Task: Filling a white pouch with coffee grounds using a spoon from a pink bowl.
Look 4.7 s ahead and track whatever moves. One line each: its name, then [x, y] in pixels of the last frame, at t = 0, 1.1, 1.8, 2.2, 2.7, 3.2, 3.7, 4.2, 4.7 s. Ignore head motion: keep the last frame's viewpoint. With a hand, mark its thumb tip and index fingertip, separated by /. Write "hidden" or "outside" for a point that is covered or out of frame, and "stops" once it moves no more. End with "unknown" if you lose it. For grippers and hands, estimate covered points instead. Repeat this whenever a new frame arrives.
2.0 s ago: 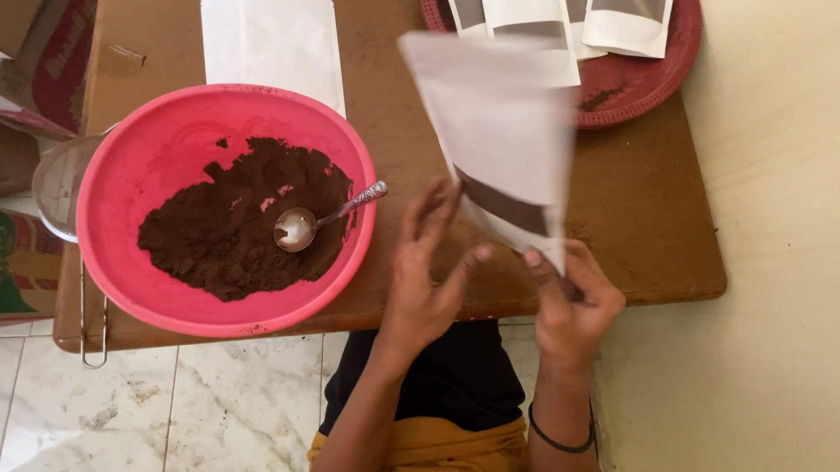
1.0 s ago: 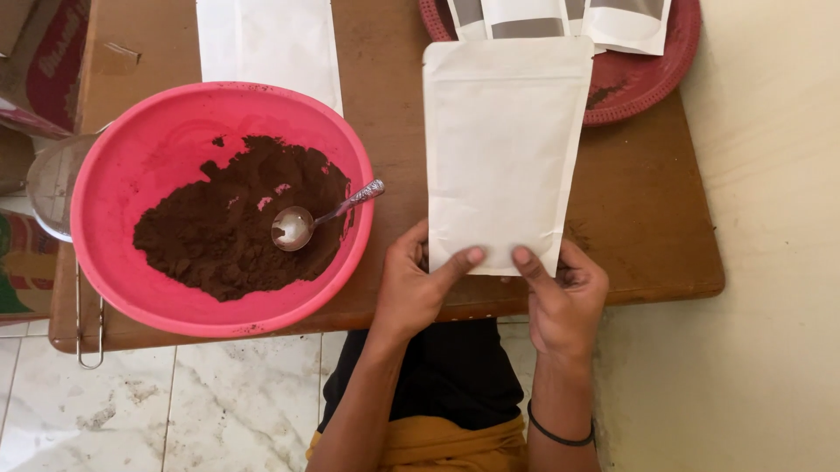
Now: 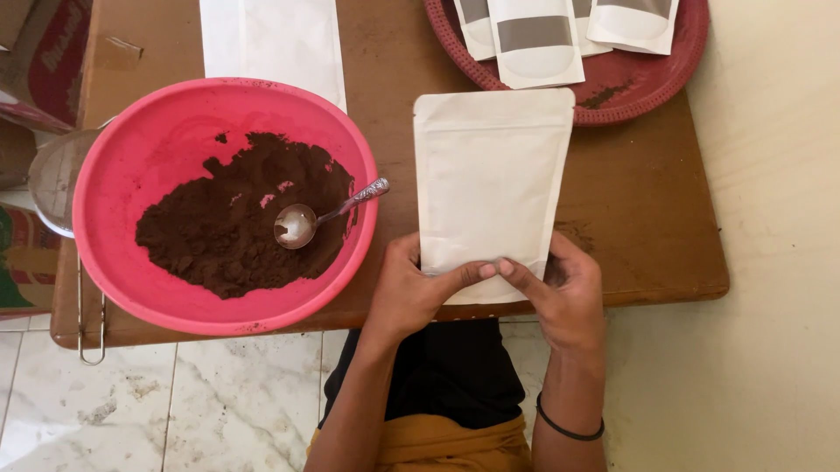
white paper pouch with window: [488, 194] [485, 237] [485, 245] [486, 249] [483, 277] [478, 297] [482, 296] [485, 295] [491, 282]
left hand: [503, 267]/[481, 264] [506, 268]/[479, 272] [493, 252]/[474, 259] [508, 274]/[482, 260] [493, 252]/[468, 266] [496, 258]/[470, 277] [491, 267]/[474, 270] [487, 265]/[468, 263] [479, 250]/[462, 241]
right hand: [492, 263]/[509, 230] [493, 260]/[506, 235] [508, 243]/[510, 242] [492, 257]/[504, 256] [493, 257]/[509, 248] [494, 264]/[510, 263] [500, 267]/[510, 266] [508, 265]/[522, 258] [530, 256]/[542, 241]

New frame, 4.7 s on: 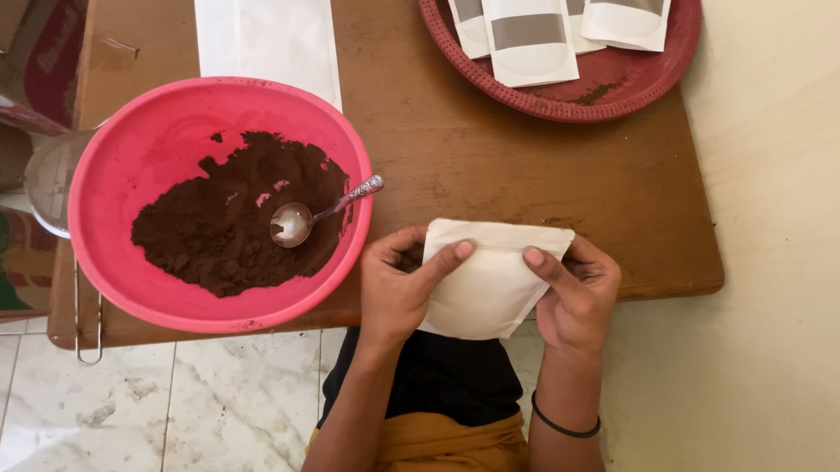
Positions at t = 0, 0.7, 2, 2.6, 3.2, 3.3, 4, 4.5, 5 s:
white paper pouch with window: [488, 278] [497, 271] [602, 190] outside [609, 2] [606, 5] [600, 13] stops
pink bowl of coffee grounds: [220, 205] [220, 205] [220, 205] [220, 205] [220, 205] [220, 205] [220, 205] [220, 205] [286, 217]
left hand: [475, 245]/[459, 237] [460, 233]/[446, 227] [549, 133]/[562, 138] [597, 39]/outside [545, 57]/[557, 59] [537, 62]/[553, 57] [537, 186]/[543, 164] [429, 356]/[429, 329] [200, 323]/[238, 342]
right hand: [526, 252]/[539, 237] [562, 246]/[570, 243] [662, 281]/[668, 256] [692, 56]/[706, 37] [643, 57]/[646, 54] [643, 60]/[644, 56] [552, 121]/[552, 104] [411, 179]/[400, 158] [412, 220]/[420, 170]

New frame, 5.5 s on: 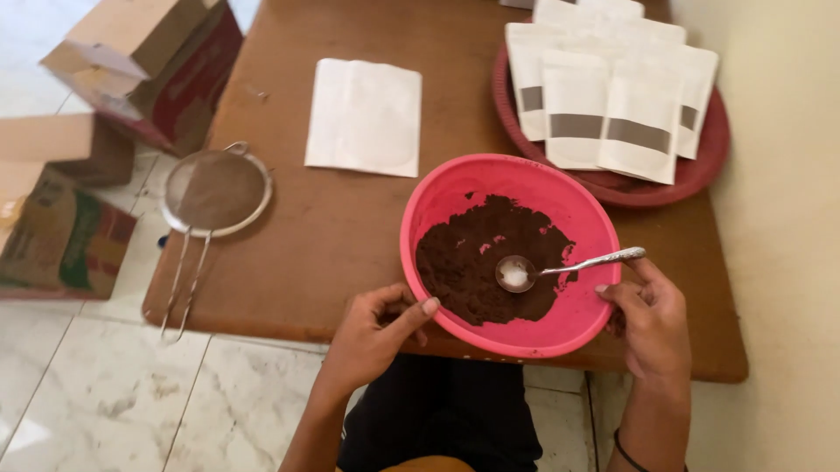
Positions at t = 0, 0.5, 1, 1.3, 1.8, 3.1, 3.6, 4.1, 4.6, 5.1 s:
white paper pouch: [379, 118] [379, 118] [379, 107] [370, 115] [381, 246] [410, 265] [435, 261] [429, 259] [427, 278] [438, 286]
pink bowl of coffee grounds: [511, 256] [541, 250] stops
metal spoon: [567, 267] [567, 267] [567, 267] [567, 267] [567, 267] [567, 267] [567, 267] [567, 267] [601, 269] [592, 258]
left hand: [437, 305]/[433, 319] [393, 190]/[388, 193] [381, 133]/[321, 114] [347, 144]/[324, 133] [336, 283]/[327, 270] [486, 322]/[448, 198] [508, 311]/[481, 210] [468, 300]/[452, 208] [444, 340]/[458, 229] [454, 347]/[461, 238]
right hand: [601, 286]/[602, 264] [595, 310]/[667, 242] [462, 282]/[493, 220] [451, 280]/[481, 215] [468, 277]/[503, 207] [500, 262]/[498, 268] [482, 304]/[481, 241] [559, 254]/[572, 235] [622, 256]/[644, 234] [583, 267]/[586, 248]

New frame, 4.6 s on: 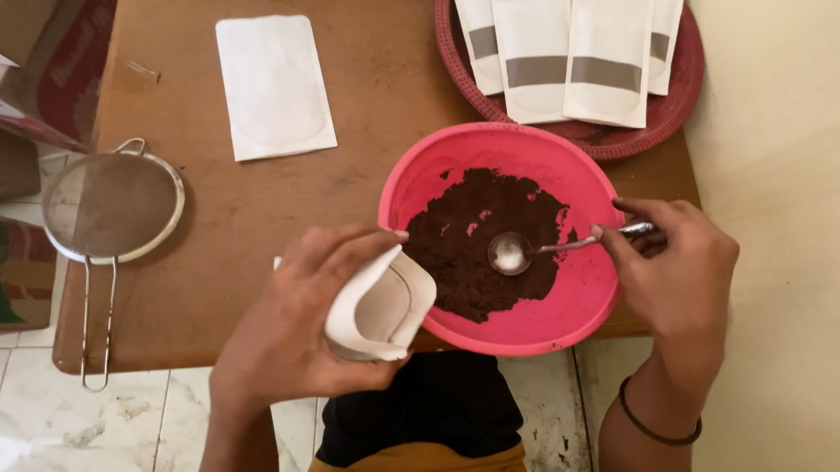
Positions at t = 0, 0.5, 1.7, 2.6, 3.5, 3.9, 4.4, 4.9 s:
white paper pouch: [367, 302] [388, 300] [395, 334] [378, 294] [353, 222] [363, 213] [367, 212] [347, 240]
metal spoon: [572, 244] [560, 245] [539, 310] [509, 225] [608, 204] [591, 208] [550, 209] [422, 244]
left hand: [399, 368]/[397, 239] [414, 367]/[409, 238] [467, 367]/[443, 271] [427, 363]/[402, 223] [435, 257]/[447, 167] [445, 264]/[458, 158] [443, 262]/[460, 159] [392, 272]/[349, 157]
right hand: [593, 230]/[617, 203] [551, 260]/[552, 239] [547, 323]/[551, 312] [534, 221]/[543, 207] [655, 188]/[662, 174] [633, 190]/[640, 179] [579, 195]/[588, 180] [442, 279]/[443, 271]

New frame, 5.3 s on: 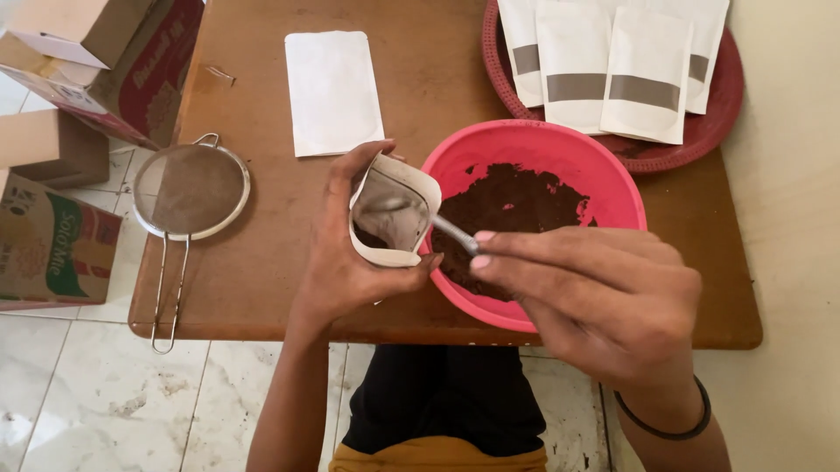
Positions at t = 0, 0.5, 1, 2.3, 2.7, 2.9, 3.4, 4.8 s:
white paper pouch: [390, 220] [388, 223] [402, 212] [397, 205] [409, 214] [403, 218] [422, 224] [406, 234]
metal spoon: [455, 232] [613, 197] [578, 198] [544, 230] [578, 195] [599, 183] [579, 182] [609, 211]
left hand: [435, 252]/[385, 149] [436, 250]/[397, 161] [440, 244]/[408, 160] [450, 223]/[391, 141] [463, 264]/[449, 158] [460, 262]/[455, 161] [491, 272]/[476, 156] [447, 257]/[404, 172]
right hand: [491, 262]/[478, 264] [663, 224]/[697, 222] [588, 216]/[591, 203] [563, 222]/[545, 216] [615, 182]/[607, 170] [640, 167]/[632, 152] [608, 176]/[601, 158] [605, 199]/[641, 235]

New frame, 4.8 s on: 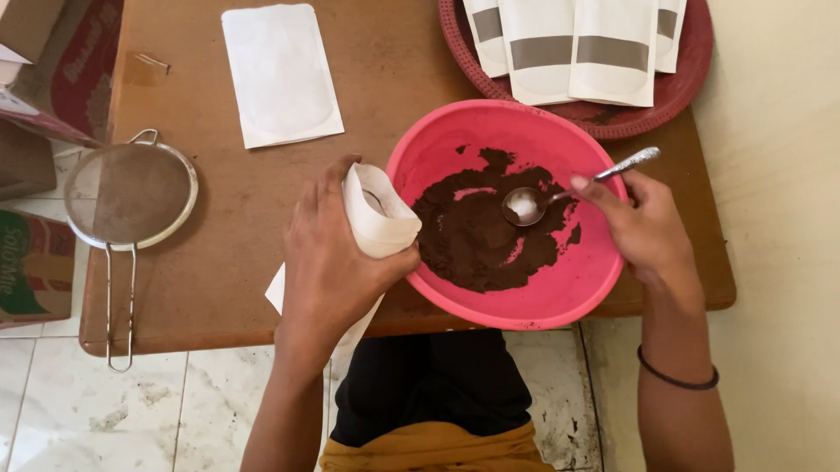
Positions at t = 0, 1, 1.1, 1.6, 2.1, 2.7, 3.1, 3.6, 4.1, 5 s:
white paper pouch: [365, 229] [306, 232] [307, 230] [343, 219] [347, 222] [350, 237] [359, 237] [362, 234] [371, 226] [392, 224]
pink bowl of coffee grounds: [507, 214] [517, 147] [513, 158] [497, 214] stops
metal spoon: [579, 187] [591, 171] [585, 176] [570, 171] [560, 179] [558, 237] [555, 218] [614, 164] [603, 149] [492, 231]
left hand: [411, 250]/[357, 162] [354, 241]/[287, 155] [357, 238]/[289, 150] [390, 233]/[337, 143] [389, 239]/[345, 149] [400, 232]/[325, 168] [414, 241]/[334, 157] [442, 260]/[432, 166] [455, 251]/[444, 151] [449, 250]/[372, 157]
right hand: [574, 175]/[612, 209] [596, 159]/[606, 166] [592, 164]/[603, 174] [567, 159]/[596, 182] [551, 191]/[559, 182] [558, 237]/[568, 230] [564, 205]/[572, 201] [637, 140]/[652, 132] [625, 117]/[642, 111] [512, 265]/[528, 254]

